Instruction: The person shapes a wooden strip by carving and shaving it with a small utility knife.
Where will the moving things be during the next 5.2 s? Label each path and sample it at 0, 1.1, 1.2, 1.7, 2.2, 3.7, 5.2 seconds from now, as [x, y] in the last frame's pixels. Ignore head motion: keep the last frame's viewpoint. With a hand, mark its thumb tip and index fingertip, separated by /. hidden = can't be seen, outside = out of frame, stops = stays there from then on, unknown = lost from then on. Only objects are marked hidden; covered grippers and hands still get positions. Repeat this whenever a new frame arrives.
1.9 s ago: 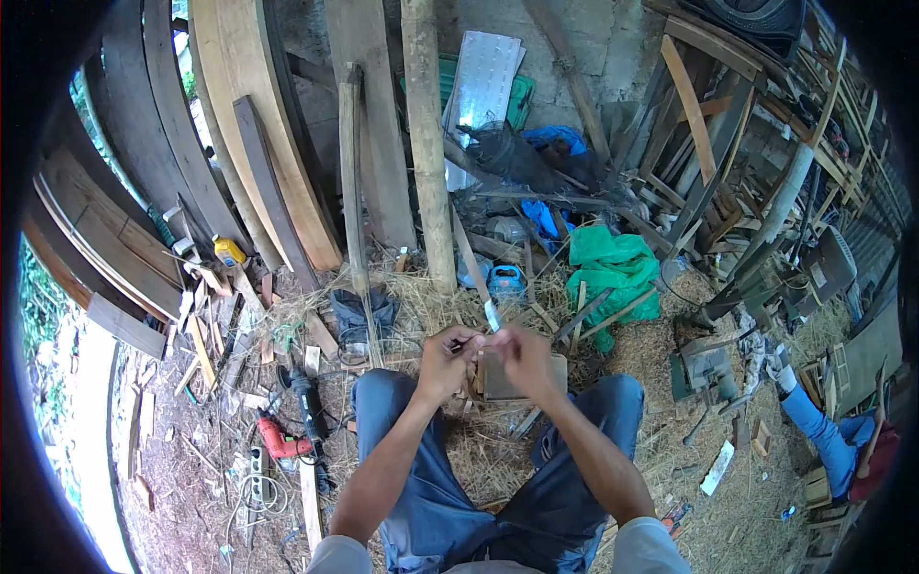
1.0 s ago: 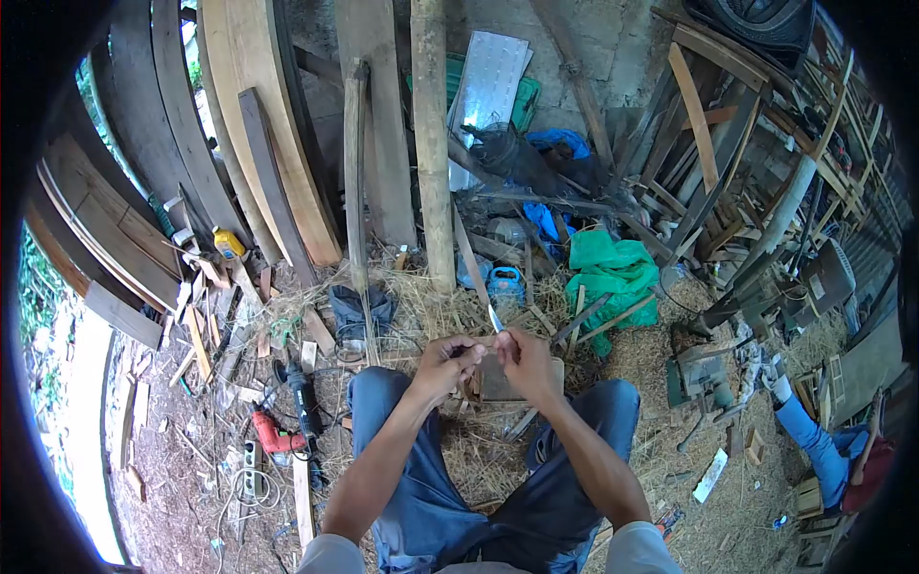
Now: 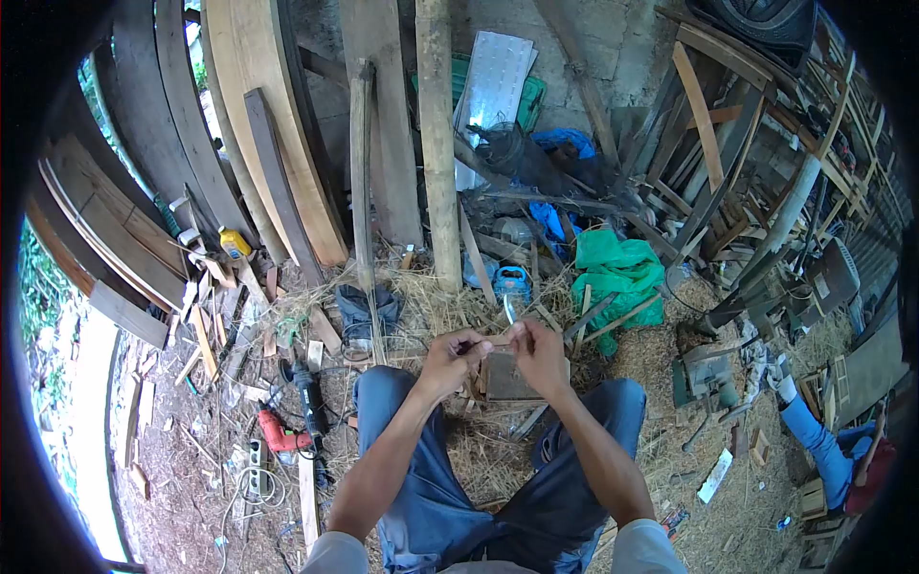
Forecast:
small knife with dark handle: [513, 319] [493, 332] [516, 315] [535, 314] [516, 324] [567, 314] [533, 321]
thin wooden strip: [494, 342] [482, 342] [497, 338] [480, 350] [487, 344] [515, 332] [519, 346]
left hand: [488, 346]/[489, 349] [492, 340]/[491, 339] [489, 340]/[486, 340] [489, 329]/[490, 328] [489, 329]/[488, 329] [501, 342]/[505, 336] [507, 351]/[509, 356]
right hand: [513, 336]/[513, 335] [515, 345]/[511, 343] [519, 331]/[514, 333] [523, 322]/[525, 326] [500, 338]/[505, 327] [562, 315]/[558, 304] [539, 323]/[532, 331]

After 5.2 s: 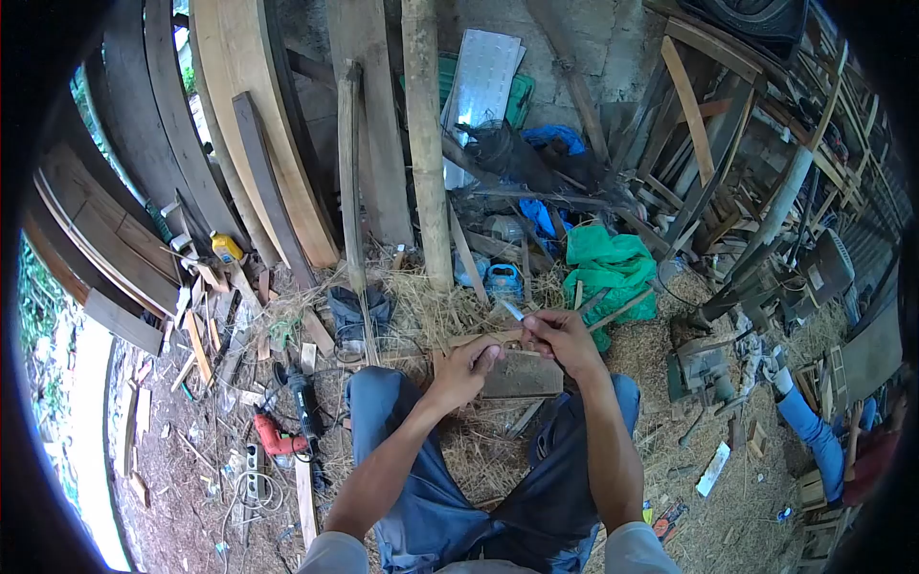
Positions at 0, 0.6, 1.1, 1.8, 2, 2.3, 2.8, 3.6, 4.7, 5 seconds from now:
small knife with dark handle: [523, 319] [598, 278] [577, 283] [556, 301] [545, 307] [527, 314] [517, 316] [508, 328] [557, 302] [527, 319]
thin wooden strip: [508, 344] [494, 347] [497, 335] [482, 326] [469, 349] [484, 363] [471, 371] [490, 343] [497, 346] [492, 338]
left hand: [497, 349]/[499, 355] [486, 352]/[486, 350] [487, 344]/[491, 353] [481, 336]/[488, 344] [473, 327]/[481, 328] [468, 326]/[475, 319] [483, 337]/[490, 329] [490, 350]/[490, 348] [485, 352]/[486, 364] [484, 342]/[488, 351]
right hand: [528, 320]/[522, 329] [585, 288]/[581, 291] [574, 291]/[563, 290] [553, 302]/[549, 312] [537, 309]/[538, 309] [525, 315]/[527, 317] [516, 318]/[507, 317] [513, 329]/[498, 332] [565, 305]/[549, 303] [532, 314]/[518, 311]

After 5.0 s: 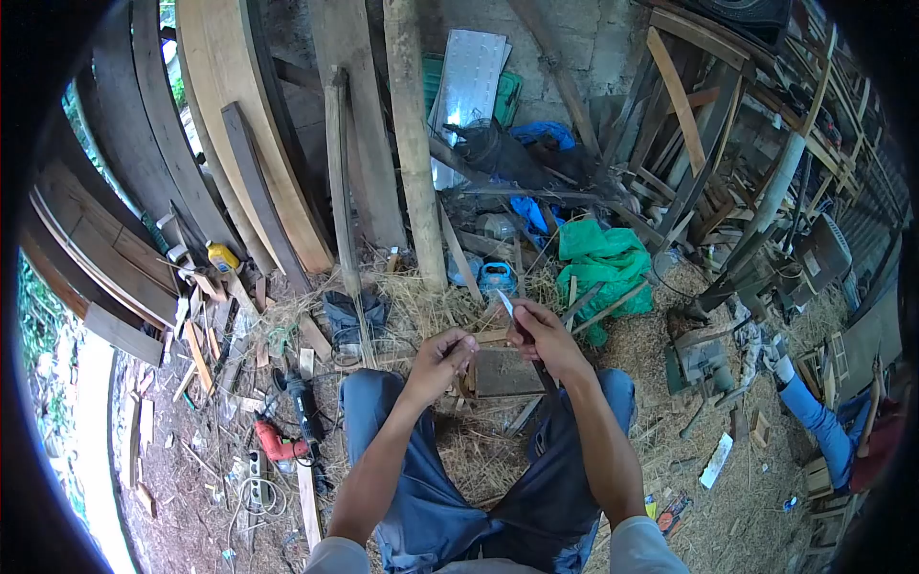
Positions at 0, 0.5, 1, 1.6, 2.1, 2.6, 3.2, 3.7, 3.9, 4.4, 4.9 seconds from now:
small knife with dark handle: [514, 316] [519, 317] [495, 328] [527, 309] [568, 291] [554, 293] [549, 292] [491, 322] [559, 287] [578, 280] [562, 293]
thin wooden strip: [480, 336] [488, 344] [487, 342] [483, 337] [488, 347] [488, 347] [483, 344] [483, 344] [488, 339] [486, 348] [461, 336]
left hand: [471, 341]/[477, 350] [482, 355]/[482, 358] [481, 348]/[483, 343] [469, 352]/[466, 350] [468, 364]/[472, 359] [470, 363]/[469, 358] [461, 361]/[463, 357] [466, 348]/[465, 346] [468, 354]/[467, 351] [468, 359]/[470, 360] [456, 338]/[458, 344]
right hand: [519, 311]/[505, 309] [519, 312]/[510, 319] [500, 323]/[500, 338] [532, 306]/[523, 312] [571, 285]/[561, 295] [557, 297]/[548, 301] [558, 296]/[551, 298] [503, 317]/[495, 318] [561, 285]/[549, 289] [582, 281]/[570, 283] [563, 291]/[552, 289]

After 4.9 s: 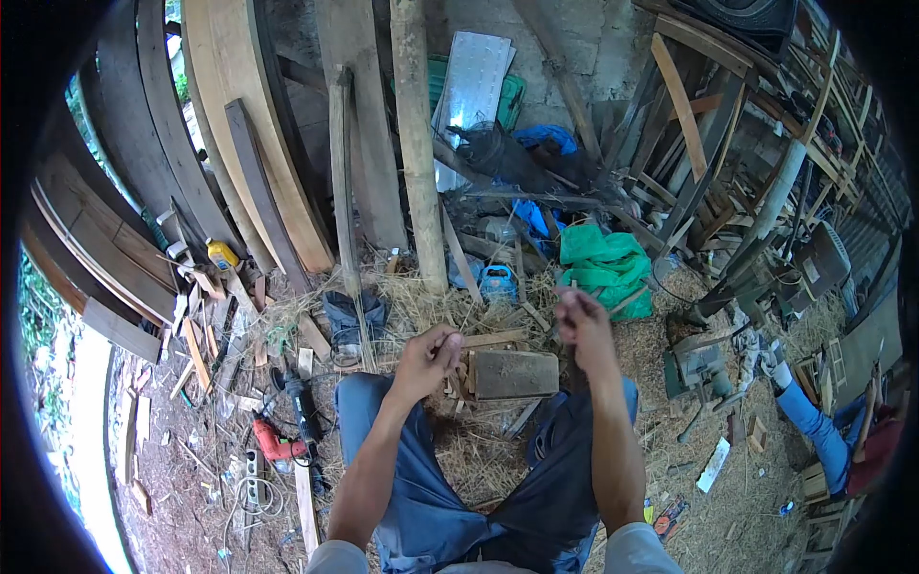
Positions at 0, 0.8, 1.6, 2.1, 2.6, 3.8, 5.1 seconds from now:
small knife with dark handle: [566, 297] [571, 290] [627, 290] [580, 287] [555, 293] [518, 314] [564, 292]
thin wooden strip: [465, 339] [492, 353] [473, 351] [479, 345] [495, 361] [495, 343] [443, 362]
left hand: [460, 340]/[462, 347] [480, 364]/[479, 372] [463, 365]/[462, 373] [467, 358]/[469, 370] [490, 377]/[490, 379] [481, 347]/[488, 342] [474, 342]/[475, 336]
right hand: [567, 296]/[556, 292] [575, 286]/[562, 289] [636, 279]/[623, 283] [591, 281]/[571, 271] [561, 293]/[548, 292] [521, 312]/[512, 306] [566, 294]/[557, 293]

